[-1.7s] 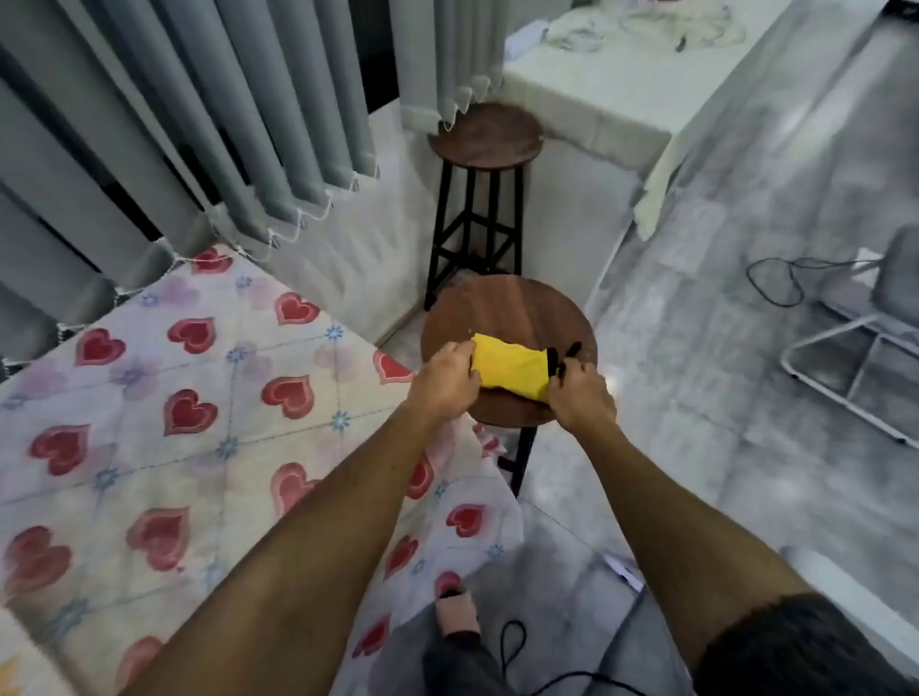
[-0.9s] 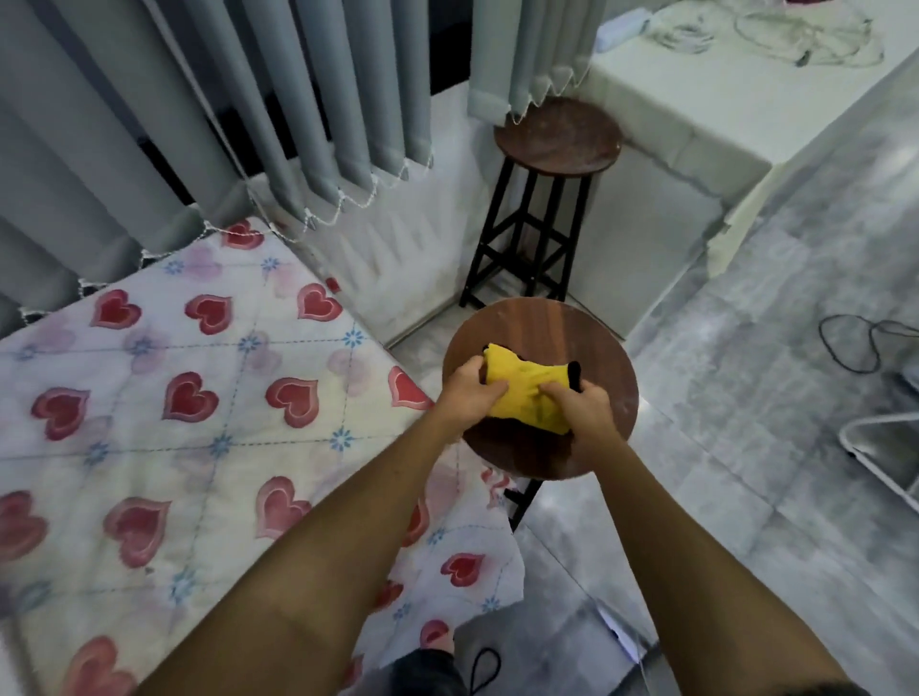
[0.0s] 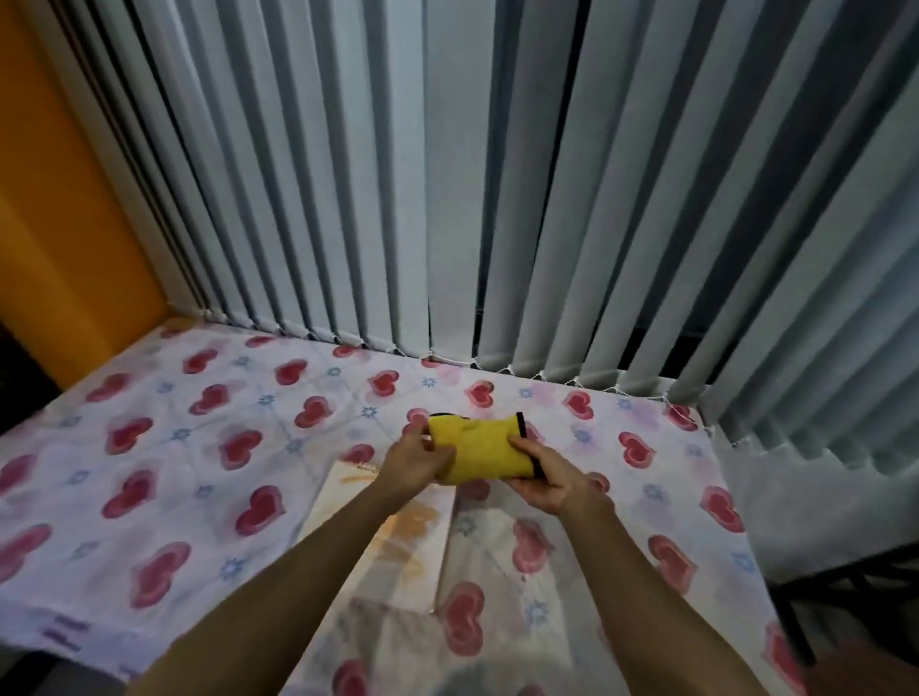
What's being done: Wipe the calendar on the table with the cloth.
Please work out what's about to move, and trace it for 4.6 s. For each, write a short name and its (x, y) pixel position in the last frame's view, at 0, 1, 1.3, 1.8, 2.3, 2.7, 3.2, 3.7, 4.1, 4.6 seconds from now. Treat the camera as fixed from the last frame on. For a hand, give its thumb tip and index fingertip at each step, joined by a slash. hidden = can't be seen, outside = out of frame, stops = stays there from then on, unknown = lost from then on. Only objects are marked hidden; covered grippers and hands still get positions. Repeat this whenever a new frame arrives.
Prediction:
yellow cloth with black trim: (481, 446) (412, 495) (405, 524) (417, 516) (418, 494) (368, 495) (363, 516) (361, 537) (354, 544) (345, 549)
left hand: (451, 447)/(437, 425) (313, 543)/(315, 497) (328, 583)/(311, 509) (327, 591)/(311, 519) (325, 592)/(310, 516) (327, 586)/(309, 524) (327, 586)/(310, 515) (328, 587)/(311, 511) (321, 588)/(311, 498) (321, 591)/(310, 501)
right hand: (507, 440)/(499, 443) (389, 511)/(411, 471) (389, 546)/(395, 510) (403, 542)/(405, 505) (391, 506)/(395, 474) (342, 507)/(341, 480) (335, 553)/(323, 520) (342, 587)/(322, 546) (346, 597)/(311, 559) (337, 593)/(303, 564)

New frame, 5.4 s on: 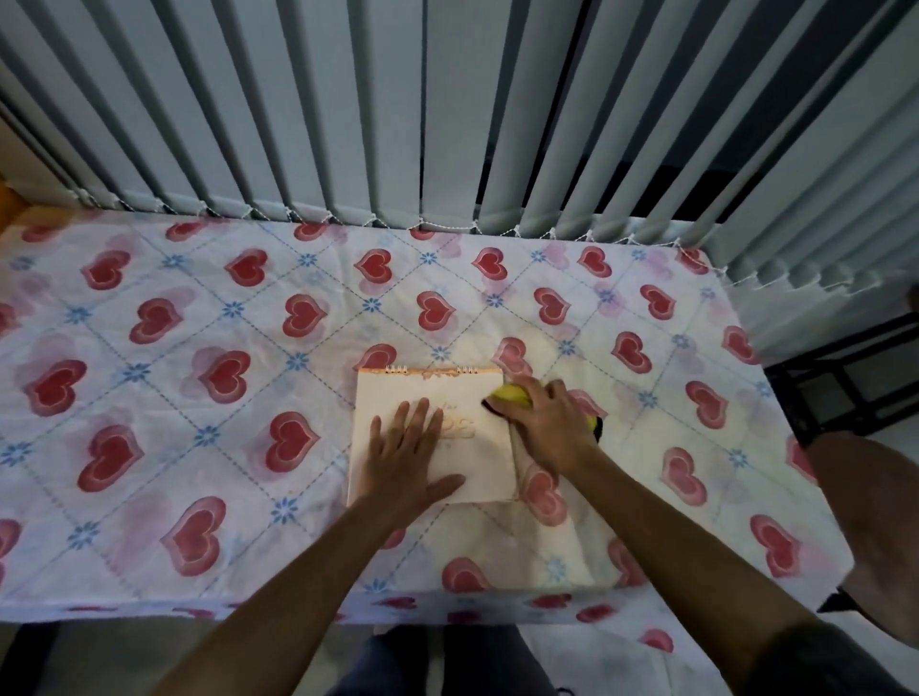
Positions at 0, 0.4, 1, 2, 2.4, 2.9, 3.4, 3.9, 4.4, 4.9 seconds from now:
yellow cloth with black trim: (528, 403) (533, 467) (421, 410) (401, 455) (399, 445) (403, 484) (489, 472) (475, 479) (439, 400) (429, 406)
left hand: (461, 474)/(435, 409) (460, 474)/(433, 410) (346, 484)/(309, 431) (356, 490)/(321, 450) (361, 495)/(344, 435) (366, 505)/(348, 431) (364, 500)/(348, 432) (379, 457)/(354, 416) (379, 453)/(355, 425) (377, 456)/(356, 415)
right hand: (515, 418)/(487, 396) (522, 510)/(492, 464) (408, 420)/(383, 386) (407, 497)/(366, 465) (400, 472)/(360, 447) (404, 507)/(362, 489) (488, 506)/(455, 479) (495, 514)/(441, 488) (413, 422)/(406, 375) (416, 425)/(399, 387)

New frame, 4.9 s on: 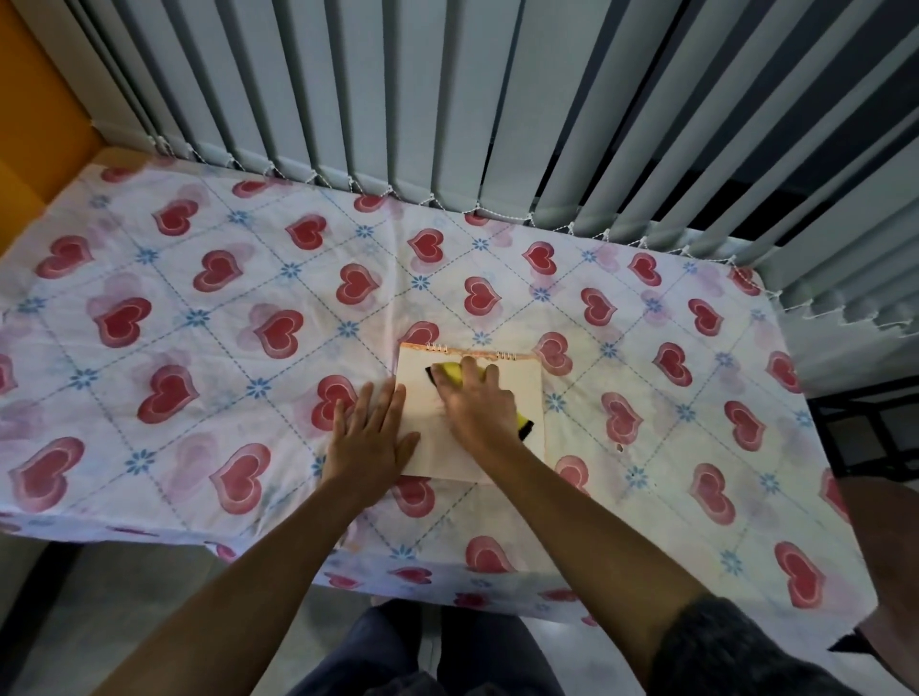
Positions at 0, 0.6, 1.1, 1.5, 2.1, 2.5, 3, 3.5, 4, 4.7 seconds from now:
yellow cloth with black trim: (468, 387) (485, 411) (501, 447) (558, 444) (564, 477) (570, 413) (492, 465) (518, 400) (472, 382) (438, 427)
left hand: (418, 426)/(398, 386) (417, 425)/(396, 389) (420, 429)/(398, 385) (483, 451)/(492, 408) (484, 449)/(493, 405) (492, 445)/(481, 425) (400, 448)/(384, 395) (395, 441)/(380, 419) (394, 444)/(384, 416) (414, 481)/(386, 403)
right hand: (453, 403)/(442, 365) (474, 433)/(459, 388) (489, 474)/(471, 421) (544, 464)/(528, 423) (542, 497)/(535, 449) (546, 415)/(535, 379) (476, 482)/(459, 447) (495, 405)/(494, 374) (457, 394)/(451, 358) (430, 441)/(406, 410)

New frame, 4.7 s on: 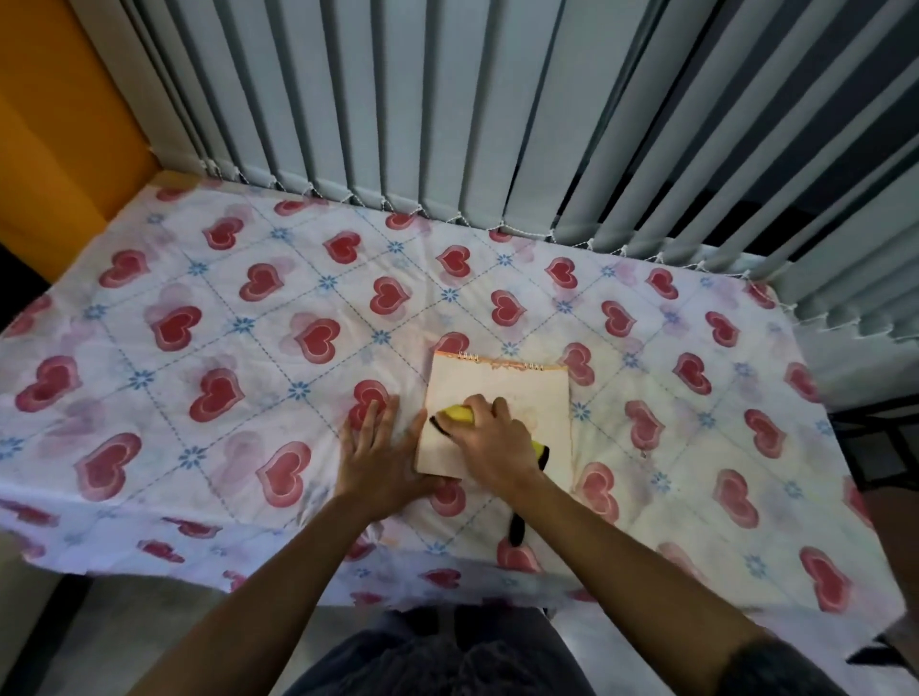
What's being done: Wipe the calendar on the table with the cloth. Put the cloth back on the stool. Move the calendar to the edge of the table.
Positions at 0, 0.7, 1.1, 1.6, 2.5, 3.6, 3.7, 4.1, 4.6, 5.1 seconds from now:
yellow cloth with black trim: (474, 426) (613, 486) (799, 530) outside outside outside stops
white spiral desk calendar: (497, 418) (497, 418) (497, 418) (497, 418) (497, 418) (493, 418) (493, 418) (494, 419) (506, 390) (516, 360)
left hand: (449, 479)/(419, 406) (508, 438)/(498, 421) (754, 482)/(741, 498) outside outside (449, 395)/(435, 379) (449, 399)/(432, 388) (440, 389)/(429, 399) (457, 358)/(450, 353) (463, 338)/(452, 331)
right hand: (462, 443)/(439, 412) (593, 494)/(604, 429) (733, 550)/(782, 473) outside outside (556, 413)/(564, 400) (553, 418)/(571, 405) (559, 400)/(571, 407) (573, 383)/(594, 387) (584, 361)/(626, 329)

